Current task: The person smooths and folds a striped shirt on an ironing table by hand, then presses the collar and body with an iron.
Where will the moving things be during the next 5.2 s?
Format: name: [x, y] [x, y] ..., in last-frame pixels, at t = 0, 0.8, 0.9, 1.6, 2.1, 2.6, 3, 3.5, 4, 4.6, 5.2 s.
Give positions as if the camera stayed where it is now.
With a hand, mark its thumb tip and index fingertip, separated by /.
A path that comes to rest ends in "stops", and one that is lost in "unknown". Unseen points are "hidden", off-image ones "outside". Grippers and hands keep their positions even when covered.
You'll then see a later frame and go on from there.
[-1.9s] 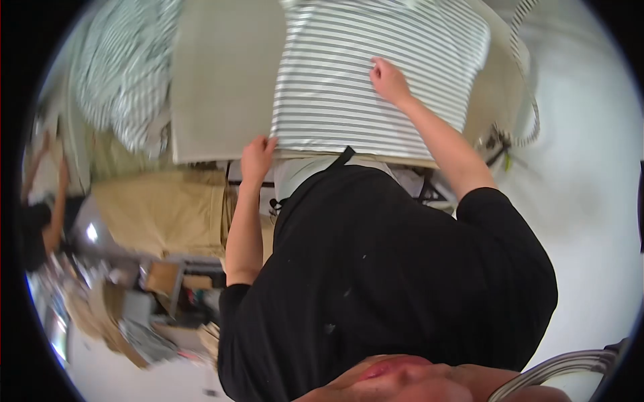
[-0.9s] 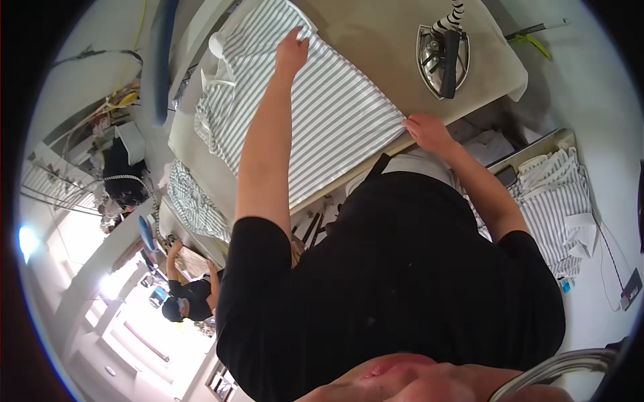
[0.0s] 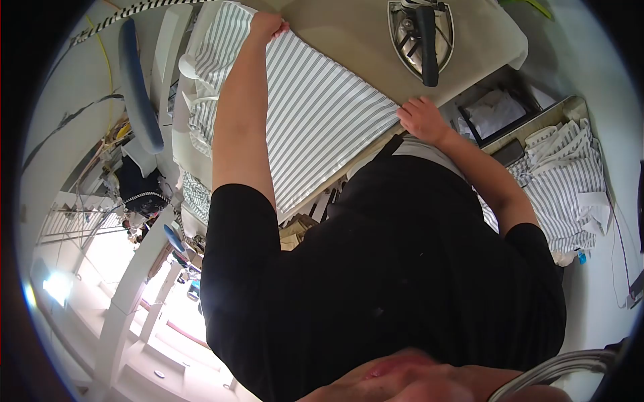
gray and white striped collared shirt: [285, 103] [287, 103] [286, 105] [280, 102] [304, 106] [313, 96] [308, 99] [298, 98] [302, 98] [293, 92] [298, 89]
left hand: [281, 19]/[284, 23] [381, 125]/[367, 102] [384, 113]/[364, 91] [389, 122]/[374, 98] [330, 191]/[312, 177] [288, 201]/[274, 199] [283, 211]/[275, 211] [300, 204]/[294, 199] [312, 196]/[312, 190] [293, 198]/[281, 200] [279, 189]/[264, 185]
right hand: [403, 120]/[403, 115] [403, 118]/[403, 109] [399, 115]/[404, 107] [361, 107]/[361, 97] [352, 124]/[337, 111] [352, 149]/[338, 136] [369, 133]/[365, 117] [399, 110]/[411, 100] [363, 155]/[362, 151] [363, 156]/[365, 149] [359, 149]/[365, 144]

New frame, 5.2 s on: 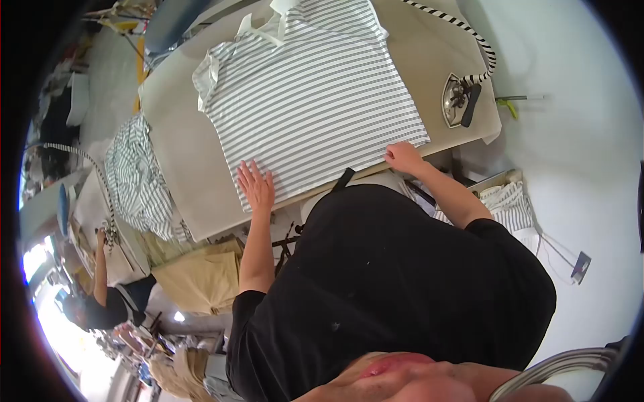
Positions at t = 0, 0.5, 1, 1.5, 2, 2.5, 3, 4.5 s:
gray and white striped collared shirt: [307, 100] [313, 83] [314, 86] [315, 90] [309, 114] stops
steam iron with black handle: [461, 100] [461, 100] [461, 100] [461, 100] [458, 101] [392, 112] [417, 150] [354, 177]
left hand: [269, 173]/[252, 161] [356, 86]/[351, 66] [399, 59]/[387, 37] [399, 59]/[387, 37] [422, 137]/[421, 116] [367, 163]/[365, 141] [345, 184]/[346, 164] [316, 215]/[308, 199]
right hand: [386, 157]/[392, 155] [427, 134]/[431, 137] [427, 142]/[430, 145] [434, 142]/[437, 141] [464, 115]/[452, 105] [400, 113]/[392, 101] [421, 160]/[415, 147] [344, 178]/[345, 167]

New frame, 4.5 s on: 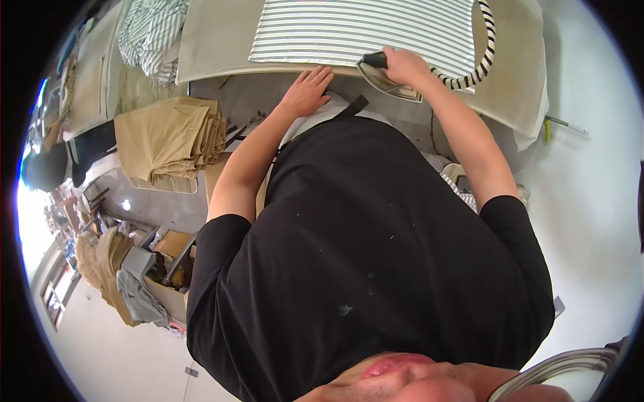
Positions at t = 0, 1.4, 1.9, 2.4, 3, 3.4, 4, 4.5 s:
steam iron with black handle: [388, 76] [286, 55] [269, 63] outside [275, 5] [256, 57] [346, 41] [428, 56]
left hand: [326, 94]/[329, 71] [246, 63]/[244, 66] [225, 87]/[227, 90] [251, 50]/[247, 55] [249, 56]/[247, 63] [219, 73]/[220, 77] [262, 56]/[255, 42] [303, 47]/[305, 28]
right hand: [381, 66]/[387, 58] [264, 53]/[280, 45] [252, 62]/[259, 56] outside outside [239, 64]/[245, 53] [331, 39]/[326, 22] [430, 50]/[436, 47]

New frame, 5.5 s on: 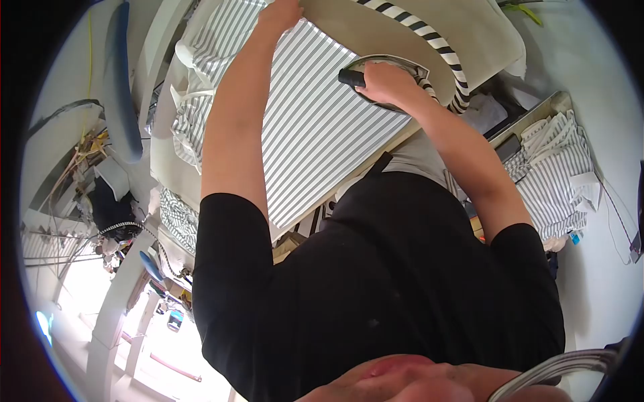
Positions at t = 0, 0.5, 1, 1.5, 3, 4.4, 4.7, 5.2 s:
gray and white striped collared shirt: [290, 106] [290, 110] [285, 106] [285, 106] [308, 142] [326, 143] stops
steam iron with black handle: [382, 80] [349, 60] [336, 28] [399, 7] [413, 16] [413, 16] [410, 15] [373, 107]
left hand: [300, 12]/[292, 8] [302, 6]/[298, 13] [251, 83]/[243, 79] [288, 196]/[270, 198] [286, 262]/[292, 268] [332, 192]/[317, 181] [335, 183]/[314, 173] [295, 199]/[276, 191]
right hand: [360, 91]/[371, 77] [321, 69]/[336, 56] [313, 18]/[321, 15] outside [453, 154]/[458, 160] [442, 61]/[430, 36] [420, 11]/outside [356, 104]/[363, 78]

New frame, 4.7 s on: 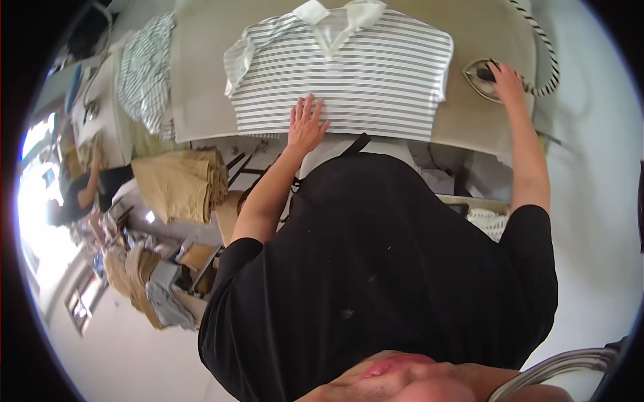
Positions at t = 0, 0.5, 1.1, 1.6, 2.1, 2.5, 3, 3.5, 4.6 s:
steam iron with black handle: [489, 79] [426, 96] [392, 101] [238, 112] [402, 124] [416, 128] [256, 114] [421, 128] [494, 119]
left hand: [330, 122]/[324, 100] [280, 108]/[271, 88] [243, 128]/[239, 108] [191, 124]/[193, 120] [214, 102]/[216, 96] [219, 112]/[219, 99] [149, 247]/[149, 238] [151, 266]/[143, 261] [227, 63]/[227, 58]
right hand: [496, 84]/[493, 63] [423, 83]/[439, 76] [385, 88]/[399, 94] [230, 121]/[237, 116] [397, 113]/[409, 99] [412, 122]/[424, 110] [252, 124]/[255, 123] [424, 113]/[434, 101] [427, 105]/[437, 90]

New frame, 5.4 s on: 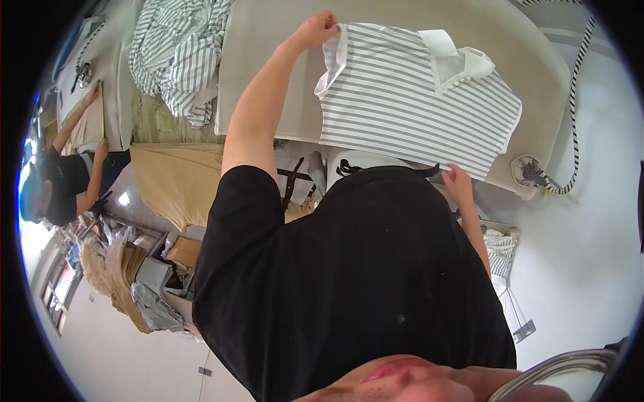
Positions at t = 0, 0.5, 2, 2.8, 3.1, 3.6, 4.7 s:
gray and white striped collared shirt: [418, 117] [417, 113] [412, 108] [413, 113] [409, 117] [411, 116] [399, 122]
left hand: [336, 28]/[336, 23] [351, 39]/[357, 32] [317, 28]/[314, 31] [323, 103]/[318, 105] [320, 96]/[319, 100] [354, 83]/[343, 78] [441, 35]/[428, 27]
right hand: [443, 172]/[448, 164] [355, 38]/[361, 32] [342, 41]/[332, 25] [416, 117]/[416, 102] [465, 159]/[471, 149] [507, 154]/[508, 152] [486, 58]/[486, 60]

